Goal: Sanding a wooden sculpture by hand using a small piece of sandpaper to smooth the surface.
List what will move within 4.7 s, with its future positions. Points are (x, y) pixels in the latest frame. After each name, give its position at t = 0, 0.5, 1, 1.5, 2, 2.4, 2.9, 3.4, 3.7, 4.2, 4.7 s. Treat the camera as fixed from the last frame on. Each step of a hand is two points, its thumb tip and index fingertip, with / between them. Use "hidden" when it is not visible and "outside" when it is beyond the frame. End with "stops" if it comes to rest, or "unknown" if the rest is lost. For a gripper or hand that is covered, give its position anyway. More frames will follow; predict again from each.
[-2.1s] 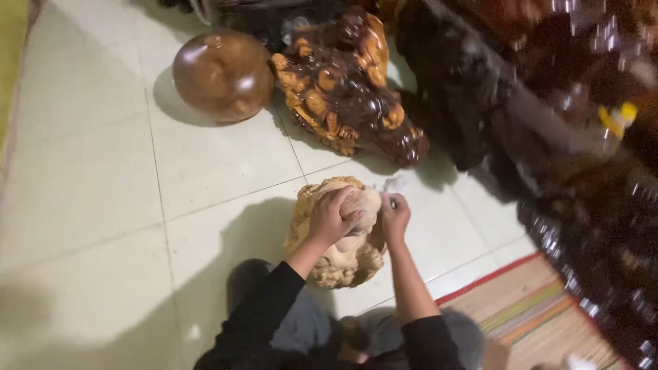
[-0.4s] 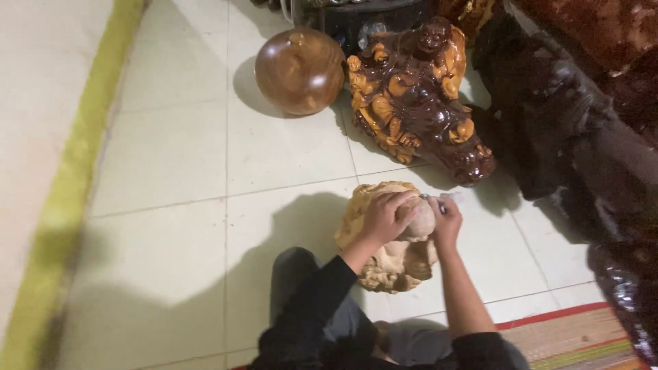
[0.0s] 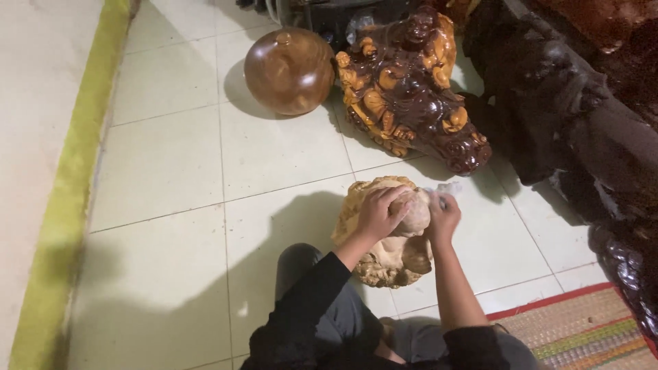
pale unfinished wooden sculpture: (386, 231) (385, 230) (384, 228) (380, 227) (379, 230) (382, 231) (379, 228) (383, 233) (389, 237) (389, 229) (403, 243)
small piece of sandpaper: (440, 200) (443, 215) (415, 200) (398, 210) (408, 215) (402, 202) (394, 188) (393, 221) (435, 214) hidden hidden
left hand: (411, 204)/(410, 188) (394, 191)/(403, 186) (391, 192)/(402, 186) (387, 191)/(393, 192) (383, 189)/(386, 192) (389, 185)/(391, 190) (394, 197)/(392, 190) (387, 227)/(387, 222) (402, 218)/(391, 186) (373, 238)/(392, 195) (410, 247)/(409, 204)
right hand: (432, 192)/(432, 196) (442, 212)/(439, 215) (422, 206)/(417, 196) (405, 223)/(405, 196) (399, 234)/(407, 211) (399, 193)/(399, 188) (396, 179)/(403, 186) (406, 231)/(399, 201) (439, 226)/(436, 211) (410, 211)/(405, 191) (414, 202)/(418, 196)

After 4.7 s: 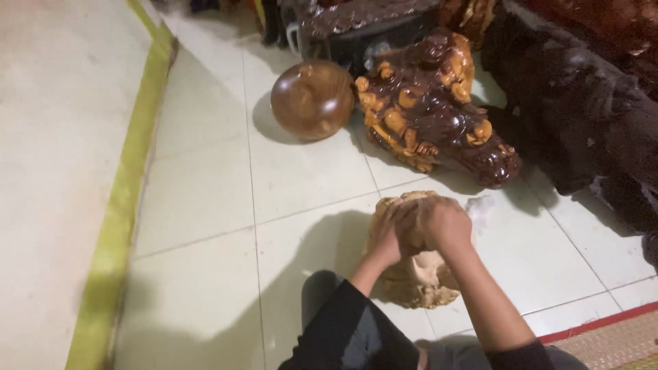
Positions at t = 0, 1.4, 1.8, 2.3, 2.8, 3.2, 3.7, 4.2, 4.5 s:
pale unfinished wooden sculpture: (414, 249) (401, 244) (404, 250) (402, 252) (402, 244) (403, 251) (401, 261) (406, 237) (407, 241)
small piece of sandpaper: hidden hidden (415, 236) (430, 220) (435, 212) (439, 218) (439, 231) (429, 225) (422, 222)
left hand: (421, 253)/(421, 211) (386, 244)/(397, 215) (398, 253)/(402, 215) (388, 247)/(398, 220) (393, 242)/(400, 213) (396, 248)/(402, 221) (392, 257)/(401, 227) (385, 239)/(394, 206) (381, 235)/(394, 206)
right hand: (426, 210)/(431, 205) (412, 227)/(408, 209) (407, 247)/(405, 235) (432, 233)/(431, 214) (438, 213)/(431, 204) (442, 227)/(441, 212) (442, 245)/(439, 225) (415, 229)/(421, 220) (414, 231)/(427, 209)

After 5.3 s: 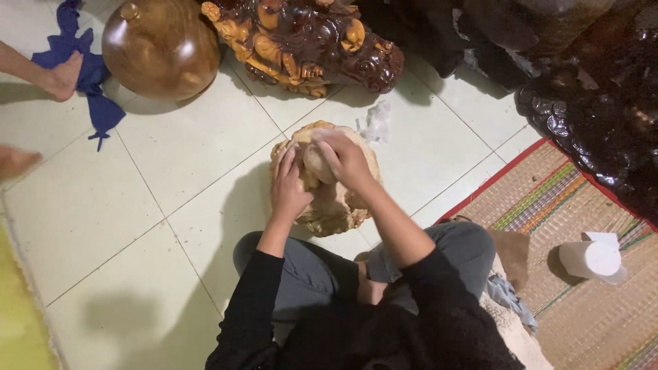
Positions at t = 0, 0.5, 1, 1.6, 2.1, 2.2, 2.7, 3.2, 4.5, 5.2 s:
pale unfinished wooden sculpture: (326, 178) (324, 179) (325, 175) (327, 167) (332, 169) (330, 167) (335, 165) (333, 162) (324, 162) (311, 164)
small piece of sandpaper: hidden hidden (370, 181) (393, 206) (349, 154) (349, 160) (336, 179) (355, 170) (379, 188) (353, 183)
left hand: (309, 193)/(301, 162) (300, 189)/(301, 163) (337, 184)/(312, 141) (331, 199)/(343, 182) (328, 153)/(315, 121) (326, 154)/(318, 125) (332, 158)/(319, 125) (330, 154)/(319, 122) (335, 128)/(334, 135) (307, 118)/(318, 110)
right hand: (322, 145)/(313, 137) (320, 152)/(313, 140) (373, 188)/(368, 177) (402, 214)/(396, 202) (347, 156)/(340, 151) (344, 167)/(342, 155) (340, 192)/(335, 178) (362, 171)/(357, 169) (381, 191)/(376, 184) (359, 185)/(354, 182)

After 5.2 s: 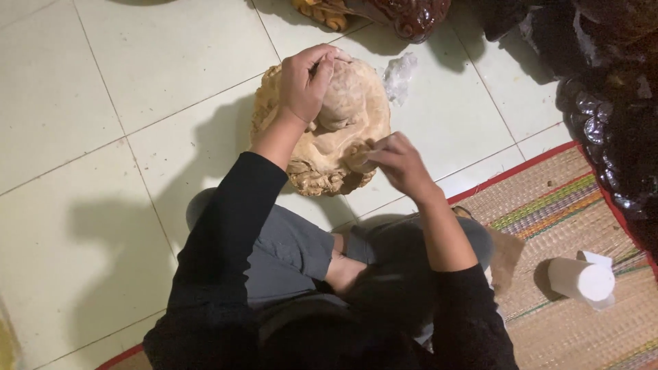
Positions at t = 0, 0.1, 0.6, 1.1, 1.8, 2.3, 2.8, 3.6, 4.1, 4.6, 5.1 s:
small piece of sandpaper: (364, 156) (356, 162) (374, 153) (377, 157) (373, 163) (361, 175) (360, 165) (362, 156) (352, 168) (381, 141) (376, 125)
left hand: (330, 63)/(347, 57) (329, 58)/(344, 56) (323, 60)/(332, 56) (321, 61)/(336, 59) stops
right hand: (370, 160)/(365, 156) (361, 166)/(352, 159) (378, 156)/(374, 151) (384, 154)/(380, 152) (378, 162)/(375, 159) (371, 171)/(365, 168) (366, 163)/(358, 158) (373, 154)/(367, 150) (365, 169)/(354, 162) (385, 147)/(381, 140) (388, 132)/(378, 122)

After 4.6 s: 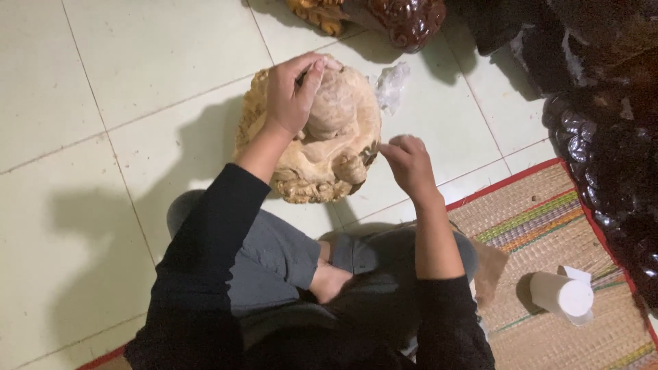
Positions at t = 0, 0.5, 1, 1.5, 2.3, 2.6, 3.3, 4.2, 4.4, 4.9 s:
pale unfinished wooden sculpture: (308, 132) (310, 131) (305, 129) (311, 123) (320, 130) (323, 133) (332, 129) (334, 128) (333, 130) (329, 133)
small piece of sandpaper: (377, 148) (374, 131) (361, 137) (366, 134) (375, 117) (374, 124) (373, 156) (362, 149) (368, 140) (370, 154)
left hand: (321, 62)/(336, 63) (325, 62)/(341, 65) (325, 68)/(334, 63) (330, 67)/(336, 68) (336, 76)/(337, 76) (338, 80)/(342, 80) (335, 78)/(346, 82) (332, 70)/(345, 77) (333, 73)/(346, 77) (335, 75)/(345, 78)
right hand: (381, 153)/(378, 147) (385, 139)/(376, 129) (361, 146)/(360, 136) (377, 146)/(360, 133) (367, 130)/(366, 107) (371, 134)/(366, 114) (379, 175)/(365, 150) (365, 151)/(368, 153) (373, 152)/(361, 138) (380, 169)/(364, 148)

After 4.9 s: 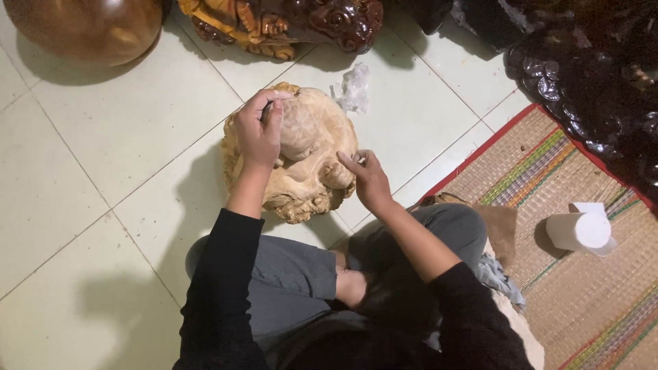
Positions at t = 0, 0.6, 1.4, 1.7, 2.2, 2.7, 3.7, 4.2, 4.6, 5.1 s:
pale unfinished wooden sculpture: (291, 153) (304, 147) (311, 143) (309, 144) (303, 146) (300, 152) (295, 150) (295, 153) (297, 152) (303, 154)
small piece of sandpaper: (343, 157) (351, 139) (353, 149) (349, 165) (349, 157) (356, 170) (294, 174) (272, 185) (265, 194) (265, 178)
left hand: (278, 101)/(290, 100) (274, 98)/(290, 97) (277, 96)/(289, 95) (277, 95)/(291, 95) (279, 96)/(292, 97) (304, 107)/(305, 97) (246, 128)/(274, 115) (194, 142)/(221, 95) (177, 139)/(212, 95) (177, 133)/(215, 93)
right hand: (357, 168)/(335, 154) (354, 150)/(350, 130) (352, 158)/(353, 136) (346, 178)/(345, 158) (351, 165)/(344, 148) (360, 187)/(356, 168) (296, 197)/(289, 174) (266, 192)/(256, 177) (279, 207)/(254, 192) (270, 179)/(263, 169)

